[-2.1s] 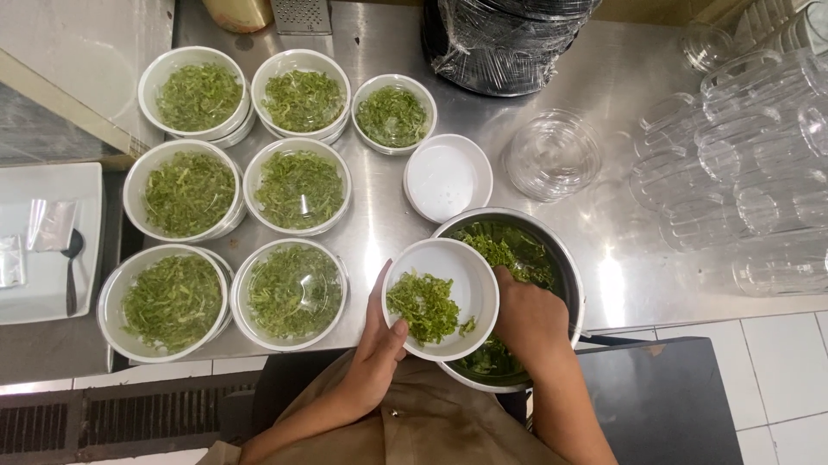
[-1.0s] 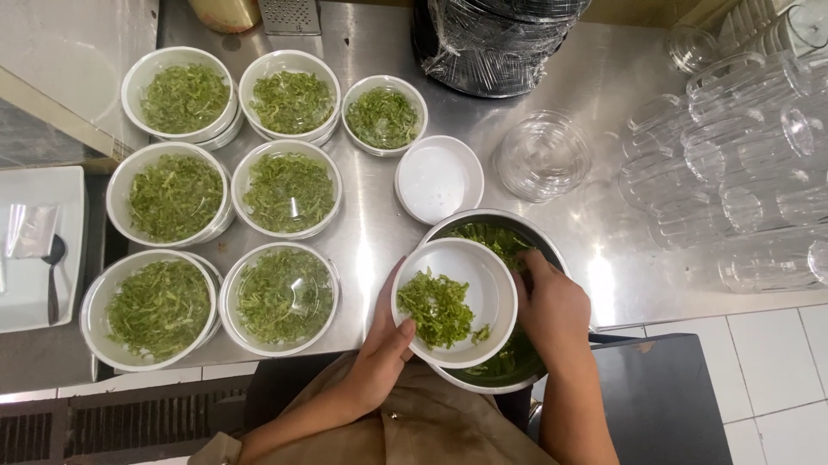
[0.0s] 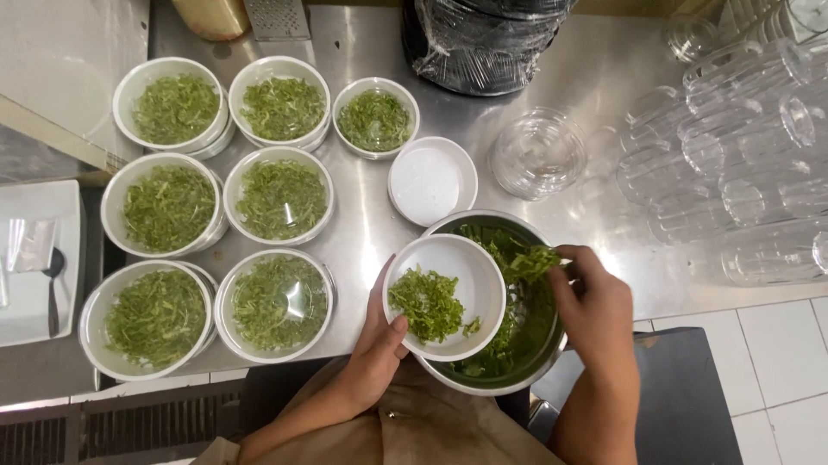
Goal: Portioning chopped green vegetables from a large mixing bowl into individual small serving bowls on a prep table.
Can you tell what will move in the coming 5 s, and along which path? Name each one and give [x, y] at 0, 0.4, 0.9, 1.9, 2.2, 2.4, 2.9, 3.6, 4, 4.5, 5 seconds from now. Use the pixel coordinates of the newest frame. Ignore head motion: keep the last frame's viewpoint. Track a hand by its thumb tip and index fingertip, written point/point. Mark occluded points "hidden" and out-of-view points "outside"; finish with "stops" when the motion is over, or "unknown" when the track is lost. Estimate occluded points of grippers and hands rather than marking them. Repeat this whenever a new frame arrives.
small white serving bowl: [444, 297] [453, 297] [455, 295] [445, 304] [442, 303] [444, 302] [439, 300] [435, 307] [444, 310] [441, 314] [426, 299]
metal fork: hidden [627, 302] [501, 283] [477, 298] [485, 300] [488, 311] [489, 310] [488, 313] [469, 329] [470, 304] [541, 290]
left hand: [401, 317]/[393, 263] [410, 313]/[406, 260] [407, 310]/[407, 258] [402, 325]/[401, 267] [401, 321]/[400, 265] [403, 320]/[400, 265] [396, 320]/[395, 265] [393, 328]/[392, 269] [399, 330]/[398, 270] [398, 334]/[397, 275] [387, 324]/[377, 268]
right hand: [556, 272]/[555, 258] [630, 294]/[612, 270] [493, 308]/[498, 264] [492, 313]/[461, 271] [523, 317]/[493, 286] [524, 330]/[493, 305] [540, 322]/[504, 311] [529, 330]/[501, 314] [502, 341]/[477, 322] [507, 314]/[477, 291] [569, 316]/[552, 277]

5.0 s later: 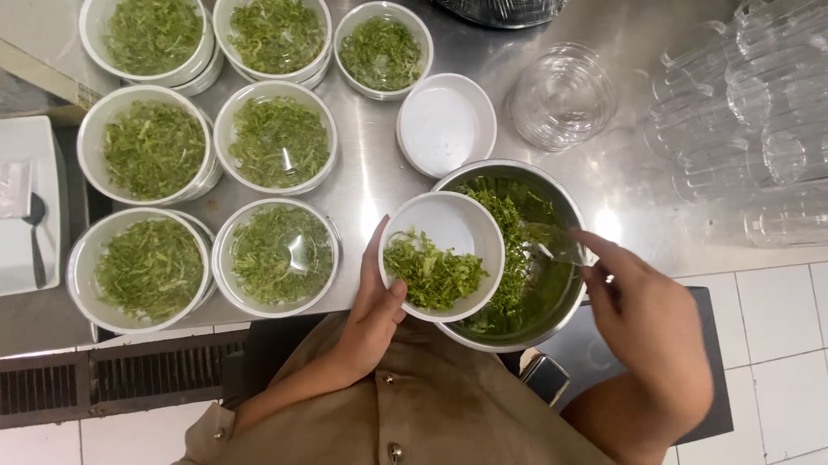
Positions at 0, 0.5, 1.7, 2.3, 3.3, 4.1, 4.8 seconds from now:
small white serving bowl: [441, 256] [435, 251] [433, 252] [432, 252] [425, 249] stops
left hand: [401, 282]/[388, 222] [398, 267]/[374, 213] [388, 272]/[369, 222] [392, 274]/[370, 224] [377, 267]/[363, 222] stops
right hand: [592, 276]/[577, 235] [561, 260]/[555, 237] [559, 272]/[541, 253] [548, 292]/[527, 271] [515, 266]/[496, 255] [543, 269]/[524, 256] [530, 282]/[509, 262]

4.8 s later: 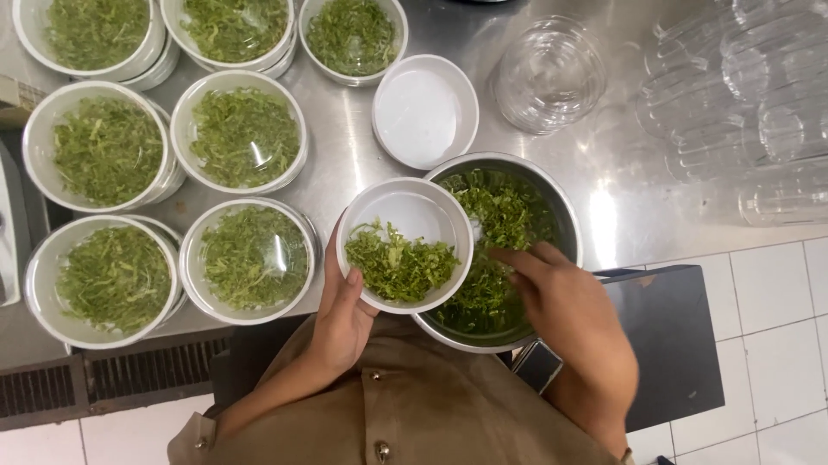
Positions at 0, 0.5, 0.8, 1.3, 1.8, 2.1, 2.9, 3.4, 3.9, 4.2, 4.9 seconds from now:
small white serving bowl: [405, 245] [406, 247] [406, 247] [407, 248] [409, 248] [412, 253] [440, 280] stops
metal fork: hidden hidden hidden [514, 224] [576, 253] [582, 256] [467, 263] [447, 267] [457, 266] stops
left hand: [352, 269]/[337, 219] [355, 271]/[340, 221] [355, 269]/[341, 218] [356, 266]/[345, 217] [357, 269]/[345, 217] [371, 278]/[351, 213] [393, 303]/[392, 232] stops
right hand: [516, 276]/[494, 255] [568, 258]/[554, 225] [552, 259]/[544, 231] [502, 226]/[516, 221] [505, 236]/[539, 224] [522, 233]/[552, 223] [443, 285]/[464, 240] [456, 264]/[442, 238] [485, 281]/[449, 233] [471, 289]/[436, 256] [478, 278]/[450, 241]

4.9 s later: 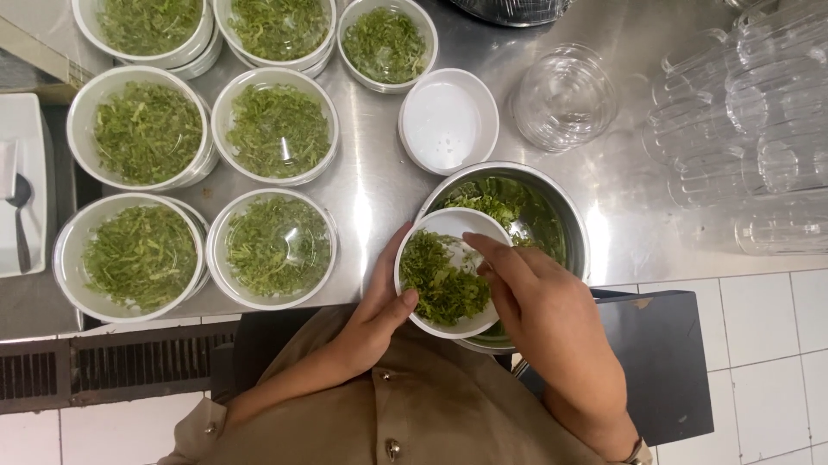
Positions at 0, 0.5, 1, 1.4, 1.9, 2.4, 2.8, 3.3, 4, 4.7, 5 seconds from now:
small white serving bowl: [455, 273] [453, 267] [449, 263] [450, 265] [451, 267] [451, 266] [442, 261] [422, 242] [424, 243] [442, 257] [457, 272]
metal fork: [474, 260] [486, 253] [476, 257] [482, 256] [485, 258] [489, 253] [556, 232] [554, 232] [552, 232] [606, 236] [597, 245]
left hand: [412, 289]/[410, 227] [412, 294]/[402, 225] [409, 292]/[397, 222] [409, 291]/[399, 222] [409, 291]/[402, 223] [410, 290]/[402, 222] [402, 288]/[392, 222] [389, 266]/[358, 208] [392, 265]/[361, 204] [401, 282]/[388, 220] [414, 293]/[409, 226]
right hand: [496, 274]/[472, 238] [520, 276]/[503, 238] [497, 281]/[482, 237] [481, 273]/[473, 227] [473, 277]/[472, 219] [490, 265]/[472, 216] [566, 241]/[552, 203] [530, 239]/[532, 220] [492, 215]/[508, 203] [577, 235]/[607, 237] [560, 263]/[590, 235]

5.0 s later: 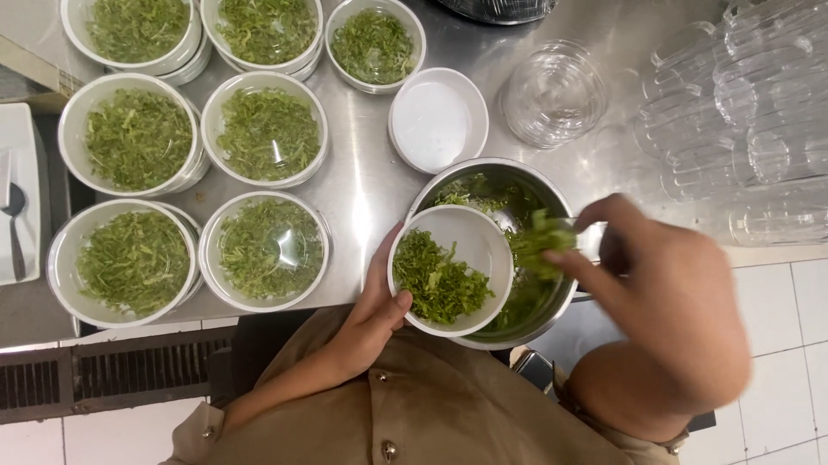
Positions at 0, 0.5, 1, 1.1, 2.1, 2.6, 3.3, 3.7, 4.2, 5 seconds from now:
small white serving bowl: [450, 270] [440, 270] [439, 271] [437, 271] [438, 270] [429, 259] [409, 239] [410, 239] [428, 251] [440, 269]
metal fork: [587, 240] [470, 238] [501, 257] [506, 259] [508, 259] [480, 238] [494, 226] [504, 229] [595, 234] [520, 257]
left hand: [407, 292]/[402, 225] [395, 293]/[395, 227] [392, 294]/[393, 227] [391, 294]/[390, 227] [392, 293]/[391, 226] [391, 291]/[379, 224] [381, 268]/[351, 208] [380, 265]/[346, 206] [389, 278]/[373, 218] [393, 291]/[389, 225]
right hand: [552, 259]/[581, 230] [489, 263]/[471, 213] [502, 280]/[449, 242] [495, 279]/[456, 240] [499, 274]/[466, 238] [522, 280]/[488, 236] [504, 236]/[491, 218] [493, 236]/[509, 225] [573, 241]/[597, 227] [539, 282]/[488, 243]

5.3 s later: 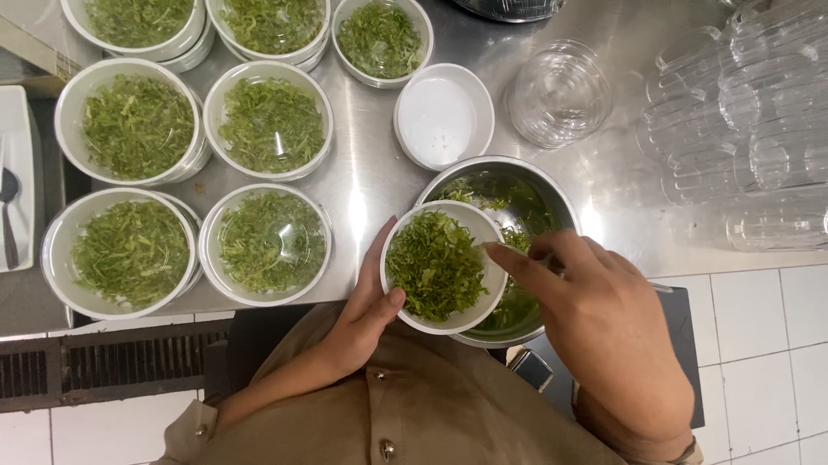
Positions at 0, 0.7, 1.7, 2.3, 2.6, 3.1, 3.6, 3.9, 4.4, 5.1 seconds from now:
small white serving bowl: [444, 266] [442, 267] [446, 271] [442, 269] [445, 273] [439, 264] [440, 264] [436, 262] [457, 267] [423, 229]
large steel mixing bowl: [498, 251] [498, 251] [498, 251] [498, 251] [498, 251] [498, 251] [498, 251] [498, 251] [519, 250] [577, 231]
metal fork: [541, 262] [531, 272] [518, 259] [513, 256] [500, 247] [492, 238] [517, 223] [550, 229] [553, 255] [609, 261]
left hand: [398, 289]/[394, 222] [396, 290]/[391, 221] [398, 292]/[399, 225] [397, 291]/[394, 224] [399, 294]/[397, 226] [392, 287]/[389, 220] [398, 283]/[391, 221] [396, 280]/[389, 220] [409, 282]/[402, 223] [397, 256]/[370, 205]
right hand: [559, 272]/[499, 249] [548, 283]/[489, 265] [522, 275]/[473, 257] [514, 270]/[466, 250] [513, 260]/[458, 242] [532, 268]/[486, 234] [530, 231]/[518, 214] [557, 209]/[556, 204] [587, 214]/[582, 182] [652, 217]/[650, 186]

